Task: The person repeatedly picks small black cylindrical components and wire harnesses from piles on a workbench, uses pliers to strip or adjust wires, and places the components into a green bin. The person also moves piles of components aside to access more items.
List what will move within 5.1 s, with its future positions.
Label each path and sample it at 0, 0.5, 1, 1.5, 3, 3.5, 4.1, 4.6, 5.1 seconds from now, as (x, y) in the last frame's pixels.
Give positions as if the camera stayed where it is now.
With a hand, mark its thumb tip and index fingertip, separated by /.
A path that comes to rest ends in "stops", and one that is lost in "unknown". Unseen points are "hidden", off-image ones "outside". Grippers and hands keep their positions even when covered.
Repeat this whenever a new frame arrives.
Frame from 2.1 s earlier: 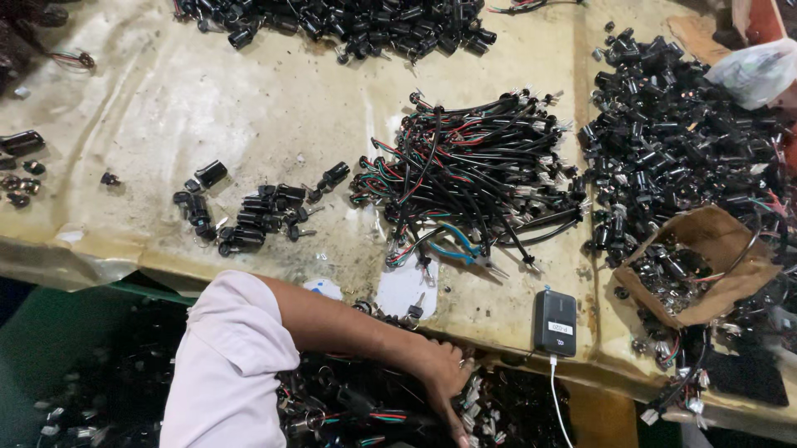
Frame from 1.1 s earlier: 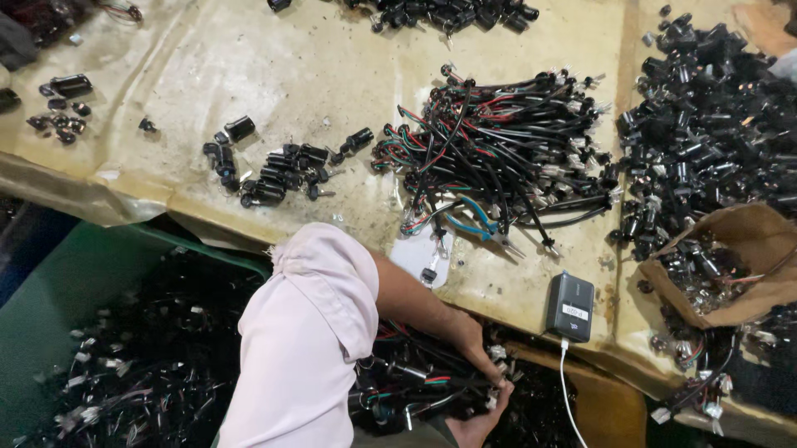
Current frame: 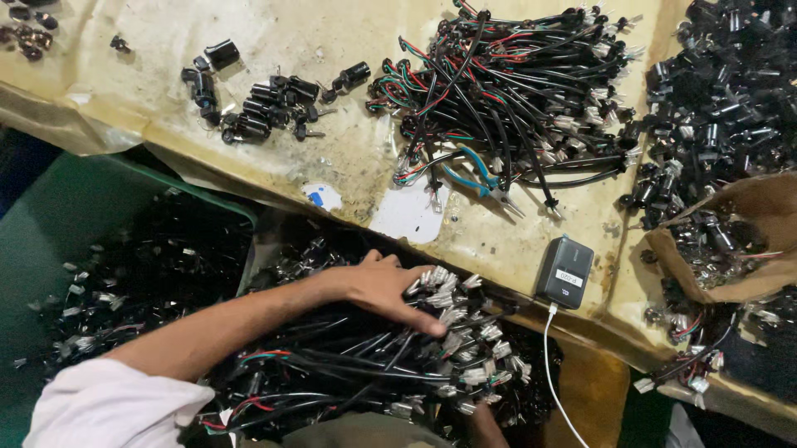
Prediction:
bundle of wired black switches: (367, 348) (269, 323) (135, 252) stops
blue-handled pliers: (481, 180) (481, 180) (481, 180) (481, 180) (481, 180) (481, 180) (466, 212) (555, 218) (424, 205)
left hand: (428, 341)/(424, 268) (182, 402)/(208, 251) outside (250, 295)/(238, 280) (358, 265)/(382, 239) (367, 218)/(378, 188) (394, 174)/(423, 152) (542, 165)/(569, 134) (317, 117)/(292, 82)
right hand: (448, 351)/(460, 318) (182, 345)/(175, 296) (174, 315)/(161, 289) (358, 287)/(358, 267) (515, 306)/(595, 311) (434, 264)/(450, 258) (461, 211)/(475, 193) (533, 203)/(543, 214) (418, 214)/(426, 201)

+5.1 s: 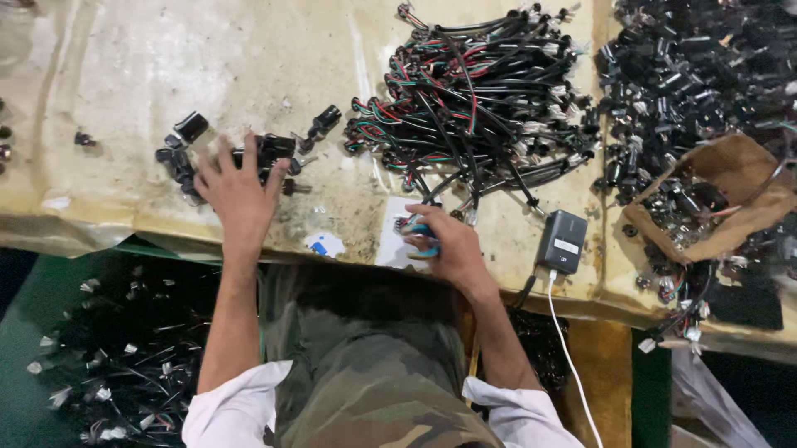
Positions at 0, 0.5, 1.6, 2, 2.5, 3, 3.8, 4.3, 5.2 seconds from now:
blue-handled pliers: (422, 236) (416, 248) (451, 256) (418, 251) (423, 249) (484, 231) (421, 316) (476, 357) (439, 225)
cluster of black lock cylinders: (255, 162) (291, 177) (277, 180) stops
black lock cylinder: (191, 127) (191, 127) (191, 127) (191, 127) (199, 116) (320, 217) (381, 333) (403, 390) (343, 335)
black wire harness: hidden hidden hidden hidden hidden (469, 195) (387, 250) (410, 292) (400, 347)
left hand: (295, 163)/(262, 134) (353, 120)/(329, 109) (369, 295)/(372, 282) (233, 156)/(225, 158) (212, 131)/(192, 113) (350, 218)/(321, 200) (395, 346)/(393, 328) (418, 405)/(401, 388) (344, 360)/(345, 340)
right hand: (416, 241)/(421, 227) (410, 242)/(412, 233) (425, 245)/(439, 239) (414, 242)/(426, 232) (420, 239)/(431, 229) (465, 217)/(467, 219) (392, 324)/(404, 310) (506, 377)/(464, 375) (447, 212)/(443, 194)

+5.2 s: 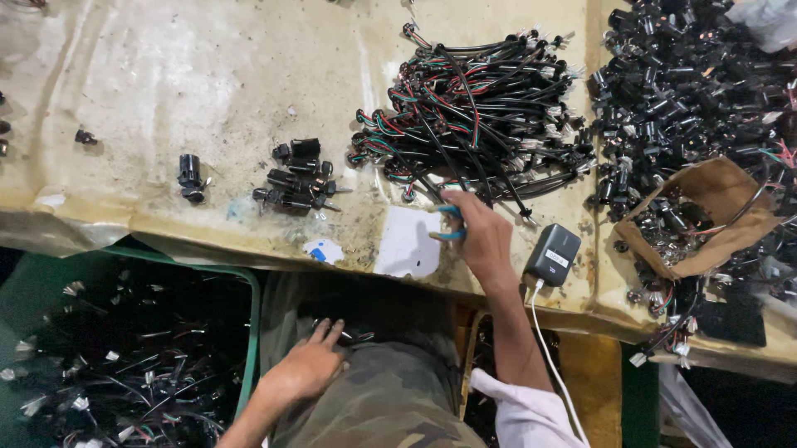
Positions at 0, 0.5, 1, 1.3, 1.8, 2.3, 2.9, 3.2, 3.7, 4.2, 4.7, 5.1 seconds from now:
blue-handled pliers: (451, 223) (507, 205) (405, 244) (405, 243) (402, 242) (400, 242) (402, 236) (406, 241) (412, 244) (404, 247) (426, 242) (580, 284)
black lock cylinder: (304, 148) (304, 148) (304, 148) (304, 148) (304, 148) (301, 126) (384, 254) (386, 250) (390, 243) (394, 234) (377, 269) (375, 284)
black wire harness: hidden hidden hidden hidden hidden hidden hidden hidden hidden hidden (452, 214) (524, 204)
left hand: (348, 361)/(349, 341) (339, 307)/(342, 287) (322, 178)/(319, 159) (329, 179)/(329, 175) (562, 193)/(625, 187) (312, 137)/(307, 120) (402, 266)/(384, 236) (297, 294)/(266, 279) (277, 292)/(246, 264) (402, 244)/(401, 216) (374, 264)/(390, 264) (396, 289)/(396, 269)
right hand: (454, 212)/(451, 194) (469, 183)/(480, 184) (401, 253)/(409, 227) (398, 237)/(405, 223) (400, 246)/(410, 227) (400, 245)/(400, 228) (397, 249)/(407, 230) (398, 243)/(412, 231) (403, 244)/(417, 230) (411, 255)/(412, 233) (410, 258)/(421, 241) (514, 262)/(527, 254)

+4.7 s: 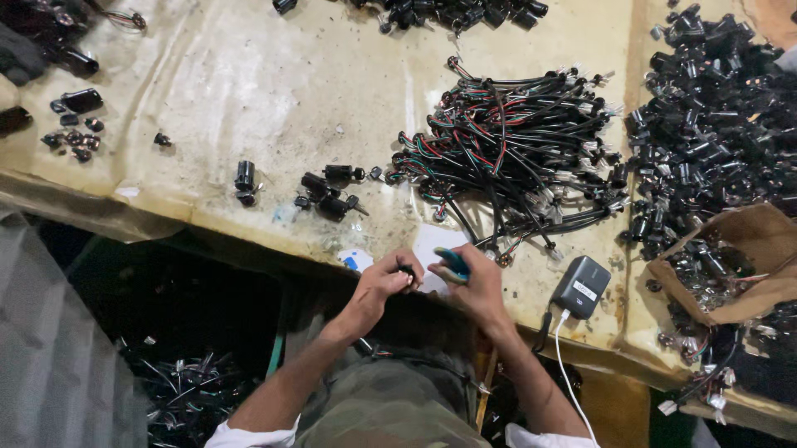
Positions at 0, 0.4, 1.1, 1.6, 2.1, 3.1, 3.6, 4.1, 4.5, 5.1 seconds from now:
blue-handled pliers: (452, 264) (604, 312) (483, 332) (452, 346) (540, 362) (491, 381) (497, 257) (389, 167) (436, 260) (423, 276)
black lock cylinder: (406, 276) (406, 287) (413, 337) (417, 365) (423, 359) (395, 332) (354, 345) (353, 342) (353, 340) (362, 346)
black wire harness: (479, 239) (550, 231) (440, 274) (436, 279) (427, 284) (432, 273) (423, 319) (423, 338) (432, 352) (424, 356)
black wire harness: hidden hidden hidden hidden hidden hidden hidden hidden (454, 222) (473, 233)
left hand: (401, 278)/(416, 280) (420, 304)/(422, 285) (428, 348)/(428, 325) (428, 384)/(427, 365) (436, 374)/(427, 357) (411, 345)/(416, 329) (372, 377)/(385, 365) (361, 370)/(370, 367) (382, 378)/(399, 364) (349, 184)/(342, 162)
right hand: (435, 278)/(448, 263) (537, 286)/(551, 280) (433, 335)/(449, 324) (432, 369)/(438, 344) (535, 389)/(503, 358) (466, 373)/(481, 375) (469, 252)/(484, 250) (393, 169)/(397, 158) (415, 250)/(425, 242) (426, 281)/(429, 263)

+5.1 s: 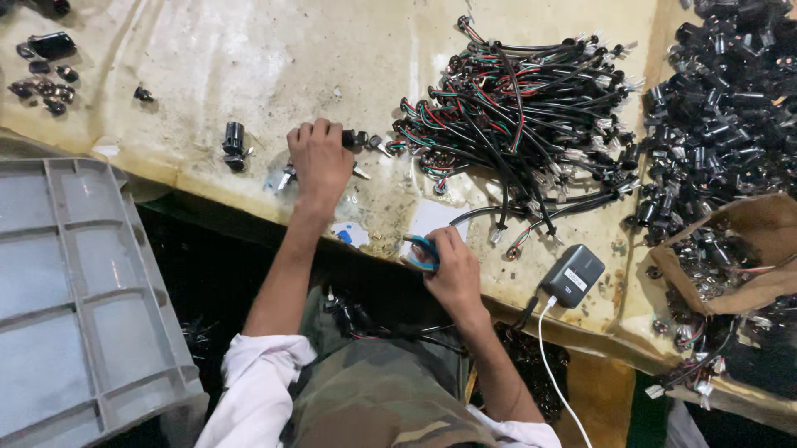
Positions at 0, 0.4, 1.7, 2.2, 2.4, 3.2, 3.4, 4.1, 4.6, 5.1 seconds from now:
blue-handled pliers: (422, 253) (419, 246) (489, 336) (526, 358) (522, 364) (422, 113) (471, 113) (489, 235) (433, 230) (415, 227)
black lock cylinder: (341, 138) (391, 163) (425, 318) (417, 331) (428, 372) (337, 316) (339, 316) (348, 317) (356, 318) (356, 318)
black wire harness: (479, 212) (483, 215) (466, 247) (451, 262) (457, 287) (411, 338) (425, 342) stops
black lock cylinder: (325, 179) (325, 179) (325, 179) (325, 179) (325, 179) (325, 179) (325, 179) (361, 210) (350, 187) hidden
black wire harness: hidden hidden hidden hidden hidden hidden (459, 137) (482, 173) (489, 175) (483, 163)
left hand: (350, 149)/(343, 124) (402, 179)/(391, 152) (433, 330)/(440, 308) (431, 343)/(432, 322) (445, 383)/(435, 364) (359, 339)/(366, 329) (364, 307)/(373, 287) (369, 222)/(359, 194) (374, 194)/(355, 172) (307, 164)/(282, 159)
right hand: (426, 258)/(430, 240) (421, 258)/(426, 231) (460, 323)/(466, 317) (505, 369)/(495, 343) (558, 390)/(504, 371) (426, 119)/(438, 106) (434, 115)/(448, 111) (458, 229)/(462, 222) (432, 235)/(446, 213) (413, 233)/(427, 209)

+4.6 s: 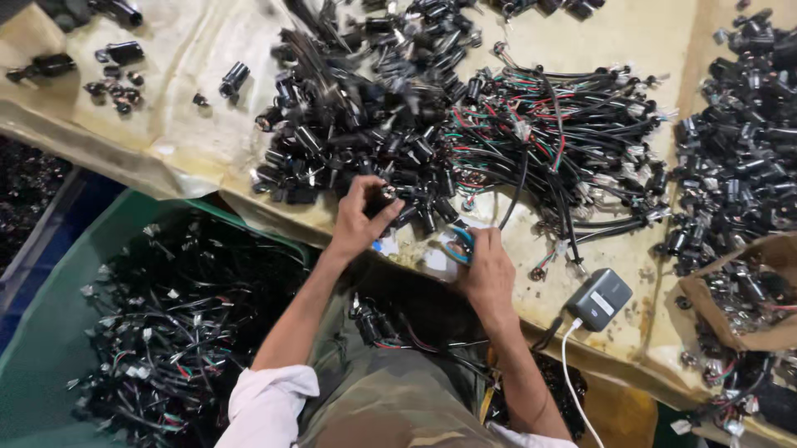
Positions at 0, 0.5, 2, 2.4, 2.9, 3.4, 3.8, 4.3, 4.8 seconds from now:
blue-handled pliers: (458, 244) (440, 239) (448, 254) (454, 254) (443, 266) (448, 253) (447, 266) (477, 336) (557, 365)
black lock cylinder: (381, 197) hidden (410, 215) (421, 304) (411, 304) (419, 308) (426, 303) (434, 348) (447, 369)
black wire harness: (517, 193) (512, 181) (496, 193) (506, 196) (496, 203) (501, 191) (495, 195) (434, 248) (507, 281)
left hand: (403, 205)/(386, 183) (341, 173)/(319, 167) (428, 235)/(429, 212) (444, 312)/(436, 291) (415, 305)/(419, 304) (437, 323)/(441, 309) (445, 319)/(450, 303) (441, 363)/(439, 352) (454, 383)/(458, 354)
right hand: (457, 248)/(471, 228) (438, 246)/(453, 223) (448, 269)/(450, 251) (448, 267)/(467, 248) (449, 281)/(447, 257) (454, 267)/(454, 245) (449, 273)/(455, 252) (454, 339)/(457, 324) (579, 381)/(531, 347)

